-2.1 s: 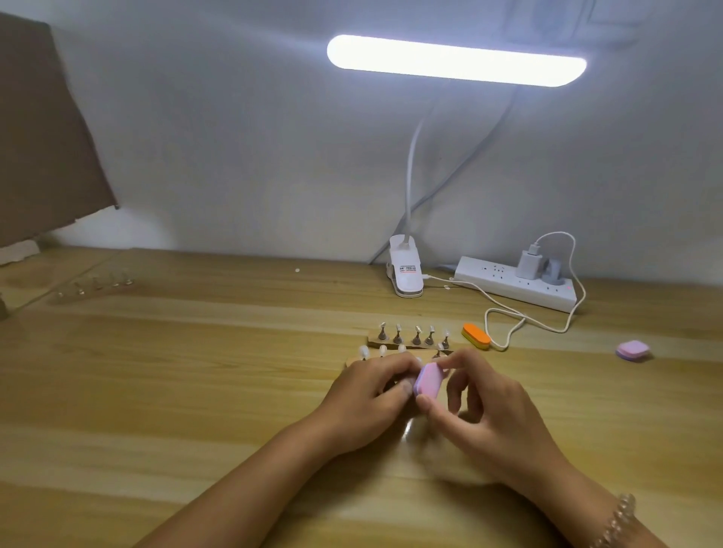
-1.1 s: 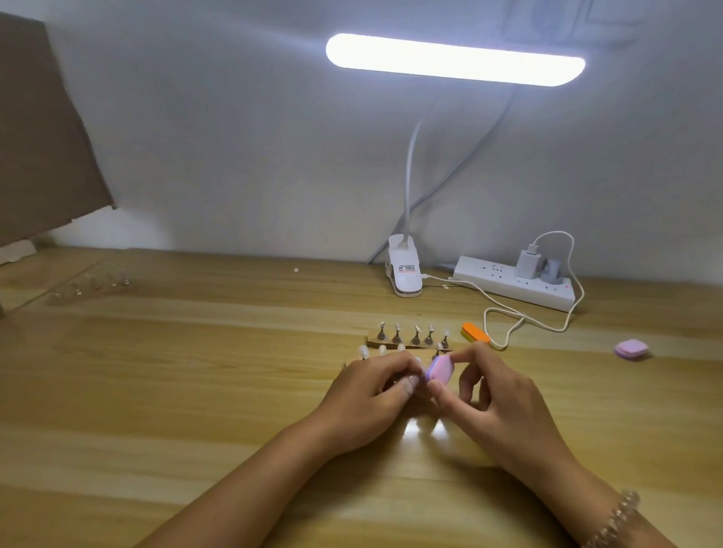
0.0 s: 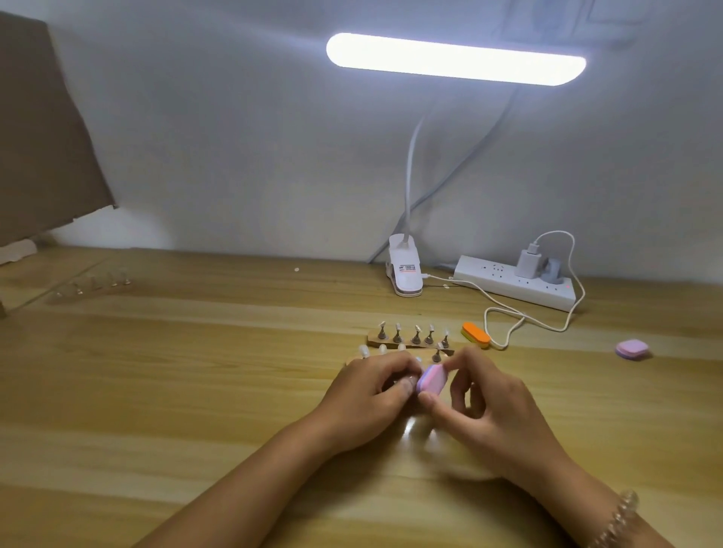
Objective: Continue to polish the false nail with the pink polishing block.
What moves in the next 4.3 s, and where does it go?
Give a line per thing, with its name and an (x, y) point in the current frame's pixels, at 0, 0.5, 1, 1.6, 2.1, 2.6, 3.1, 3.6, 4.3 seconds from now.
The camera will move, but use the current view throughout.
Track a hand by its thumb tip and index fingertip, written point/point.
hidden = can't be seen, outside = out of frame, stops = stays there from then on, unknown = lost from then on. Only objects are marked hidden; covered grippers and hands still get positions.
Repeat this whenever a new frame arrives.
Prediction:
pink polishing block: (433, 380) (424, 385) (440, 371) (440, 369) (432, 377) (430, 385) (444, 370) (434, 376) (441, 370)
right hand: (421, 403)/(444, 379) (417, 412)/(430, 378) (429, 395)/(447, 372) (430, 389)/(449, 370) (422, 399)/(442, 378) (418, 407)/(441, 387) (431, 389)/(455, 373) (425, 396)/(441, 374) (431, 391)/(449, 371)

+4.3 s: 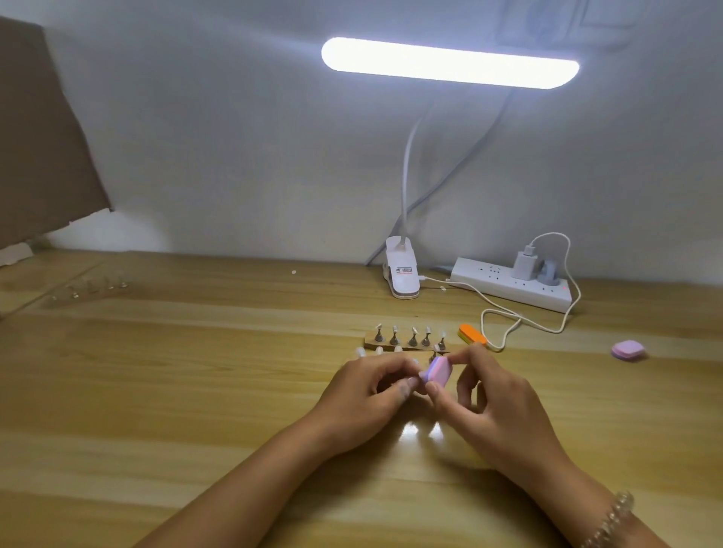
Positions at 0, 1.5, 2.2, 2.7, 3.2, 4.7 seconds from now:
pink polishing block: (437, 372) (433, 374) (423, 384) (434, 375) (436, 376) (439, 369)
right hand: (427, 393)/(445, 374) (420, 395)/(438, 374) (416, 407)/(432, 382) (422, 393)/(444, 380) (422, 392)/(446, 378) (425, 393)/(447, 366)

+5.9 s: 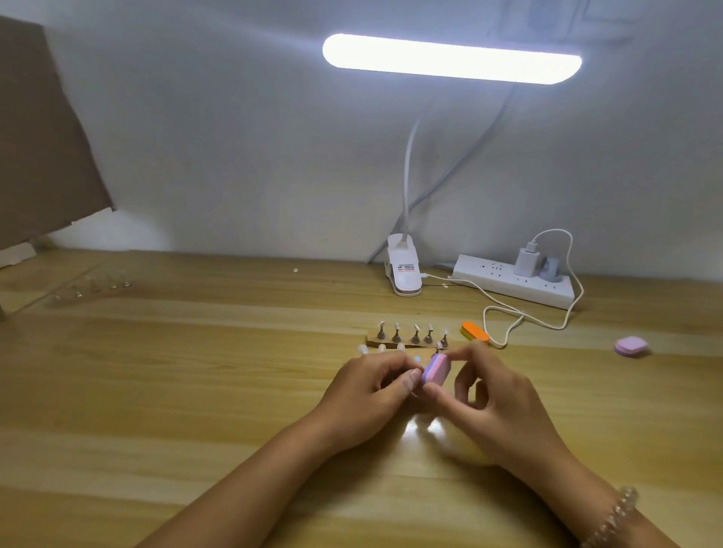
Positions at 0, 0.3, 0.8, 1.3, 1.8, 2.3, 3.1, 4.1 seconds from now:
pink polishing block: (436, 369) (433, 375) (431, 380) (437, 370) (427, 382) (441, 367) (427, 382) (441, 367)
left hand: (414, 373)/(425, 385) (417, 380)/(430, 381) (416, 390)/(429, 386) (420, 383)/(430, 383) (409, 376)/(428, 377) (411, 373)/(426, 375) (413, 379)/(426, 378) (414, 374)/(426, 379)
right hand: (424, 395)/(444, 369) (425, 391)/(442, 376) (420, 398)/(441, 381) (427, 388)/(438, 372) (422, 406)/(424, 375) (429, 387)/(439, 361) (420, 400)/(429, 378) (430, 389)/(440, 359)

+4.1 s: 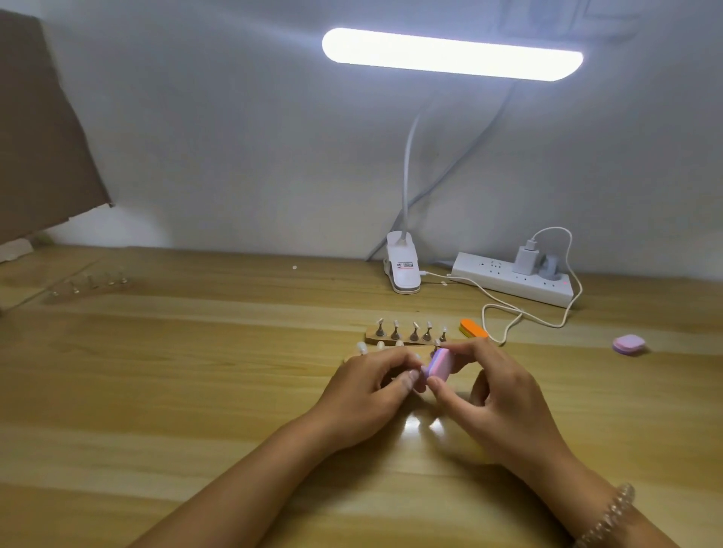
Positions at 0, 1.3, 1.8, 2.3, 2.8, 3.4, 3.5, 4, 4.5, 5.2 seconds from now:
pink polishing block: (439, 364) (435, 369) (431, 374) (424, 384) (442, 371) (445, 368) (433, 378) (443, 369) (434, 374) (437, 367)
left hand: (413, 371)/(424, 376) (410, 372)/(421, 379) (410, 370)/(421, 379) (411, 371)/(420, 380) (418, 382)/(429, 384) (419, 386)/(425, 383) (418, 388)/(425, 385) (422, 387)/(425, 385) (421, 386)/(431, 385) (417, 368)/(432, 377)
right hand: (428, 387)/(439, 356) (423, 393)/(432, 360) (421, 396)/(430, 365) (417, 413)/(425, 375) (431, 383)/(445, 376) (430, 380)/(449, 372) (421, 394)/(440, 382) (426, 380)/(447, 373) (426, 387)/(435, 376) (428, 386)/(435, 358)

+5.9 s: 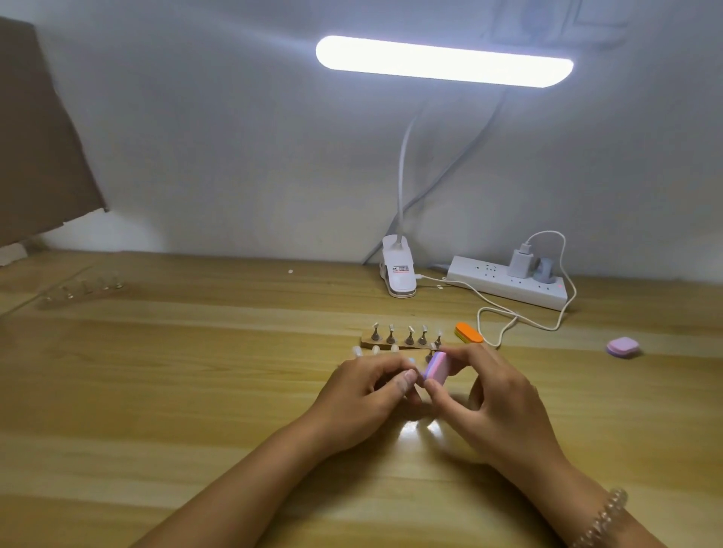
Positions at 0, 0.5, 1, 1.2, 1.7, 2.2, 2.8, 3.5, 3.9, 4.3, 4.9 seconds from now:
pink polishing block: (436, 367) (421, 383) (434, 368) (426, 375) (432, 375) (433, 374) (429, 382) (435, 369) (435, 368) (427, 377) (436, 368)
left hand: (411, 372)/(422, 386) (409, 371)/(421, 380) (412, 374)/(419, 389) (413, 374)/(419, 391) (413, 377)/(419, 382) (413, 384)/(421, 384) (414, 393)/(424, 390) (411, 376)/(423, 378) stops
right hand: (425, 388)/(435, 357) (414, 407)/(419, 374) (425, 390)/(430, 356) (418, 395)/(421, 358) (422, 396)/(430, 366) (421, 379)/(433, 376) (417, 394)/(436, 383) (424, 385)/(435, 362) (424, 386)/(434, 360) (418, 394)/(426, 368) (426, 384)/(434, 358)

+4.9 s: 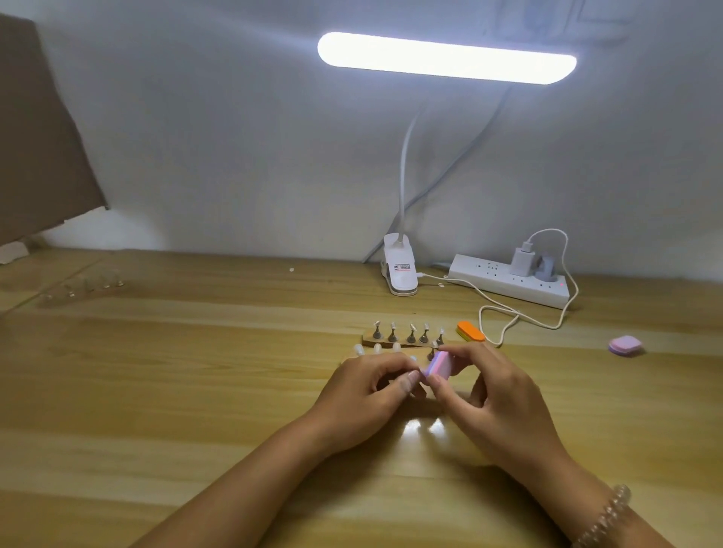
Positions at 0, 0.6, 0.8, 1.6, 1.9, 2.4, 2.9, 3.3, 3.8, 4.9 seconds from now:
pink polishing block: (438, 366) (435, 369) (424, 383) (439, 368) (437, 368) (422, 381) (437, 367) (429, 380) (446, 367) (471, 382)
left hand: (414, 372)/(423, 383) (415, 375)/(424, 379) (416, 387)/(427, 386) (418, 387)/(422, 387) (417, 380)/(429, 378) (409, 374)/(421, 379) (412, 375)/(423, 379) (422, 391)/(424, 388) (422, 381)/(428, 380) (419, 370)/(424, 371)
right hand: (428, 382)/(436, 356) (426, 382)/(435, 370) (413, 400)/(426, 382) (429, 378)/(437, 372) (426, 379)/(433, 361) (415, 403)/(414, 367) (425, 383)/(434, 357) (416, 392)/(434, 382) (430, 375)/(444, 371) (450, 366)/(447, 382)

